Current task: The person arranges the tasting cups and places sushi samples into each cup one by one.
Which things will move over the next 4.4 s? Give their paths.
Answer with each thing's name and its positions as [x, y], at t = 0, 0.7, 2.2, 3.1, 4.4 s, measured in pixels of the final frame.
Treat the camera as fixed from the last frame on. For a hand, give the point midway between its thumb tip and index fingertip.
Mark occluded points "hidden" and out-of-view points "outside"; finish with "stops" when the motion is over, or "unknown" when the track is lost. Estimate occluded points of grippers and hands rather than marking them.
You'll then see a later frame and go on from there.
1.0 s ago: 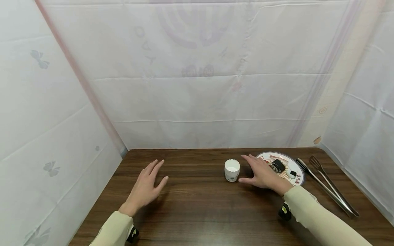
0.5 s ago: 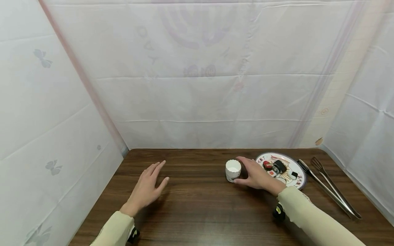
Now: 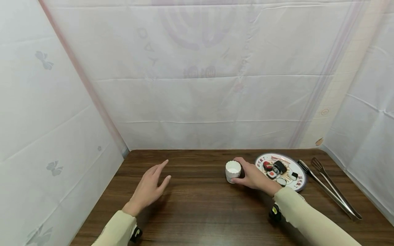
left hand: [164, 170] [190, 171] [228, 178] [228, 179] [222, 167]

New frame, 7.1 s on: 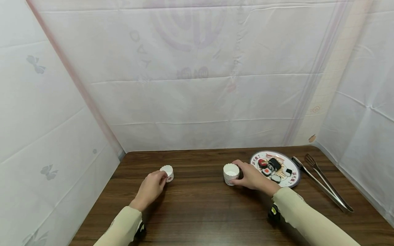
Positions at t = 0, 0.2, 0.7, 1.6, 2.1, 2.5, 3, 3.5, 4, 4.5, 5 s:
stack of white paper cups: hidden hidden [231, 175] [236, 176] [238, 177] [240, 178] [241, 179] [243, 180] stops
left hand: [161, 180] [161, 180] [162, 180] [180, 172] [201, 170] [216, 171] [230, 176] [234, 180] stops

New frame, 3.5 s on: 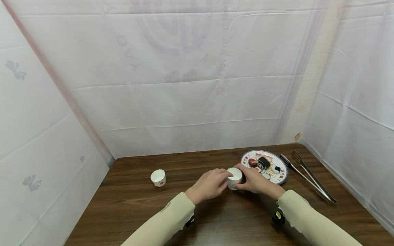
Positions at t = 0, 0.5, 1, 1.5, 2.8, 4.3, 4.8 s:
white paper cup: hidden hidden hidden hidden [228, 163] [194, 169] [188, 174]
left hand: [226, 180] [227, 182] [226, 182] [226, 181] [220, 169] [187, 175] [181, 179]

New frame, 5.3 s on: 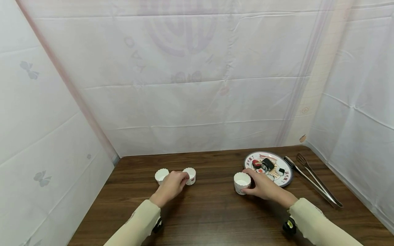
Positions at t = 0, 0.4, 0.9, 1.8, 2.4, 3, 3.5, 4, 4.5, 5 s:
stack of white paper cups: [242, 183] [242, 183] [242, 183] [243, 185] [245, 187] [246, 188] stops
left hand: [183, 181] [183, 181] [183, 181] [200, 176] [219, 178] [236, 185] [238, 188] stops

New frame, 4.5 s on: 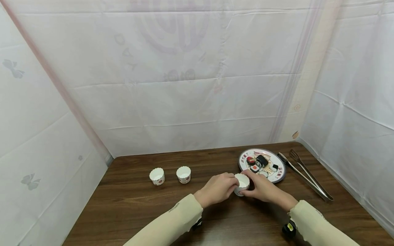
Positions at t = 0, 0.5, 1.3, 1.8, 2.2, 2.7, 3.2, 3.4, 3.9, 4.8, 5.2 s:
white paper cup: hidden hidden [241, 177] [235, 165] [229, 163] [219, 163] [214, 167] stops
left hand: [233, 188] [233, 188] [232, 184] [229, 173] [223, 170] [215, 170] [209, 173] [209, 175] [210, 175] [212, 171] [212, 171]

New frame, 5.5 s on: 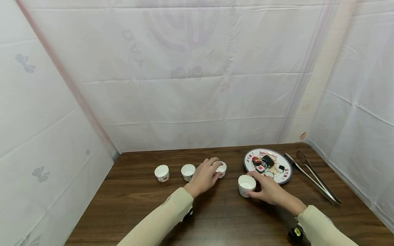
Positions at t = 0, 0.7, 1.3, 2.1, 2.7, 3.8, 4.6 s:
left hand: [218, 169] [228, 171] [236, 178] [238, 184] [238, 188] [239, 190] [237, 186]

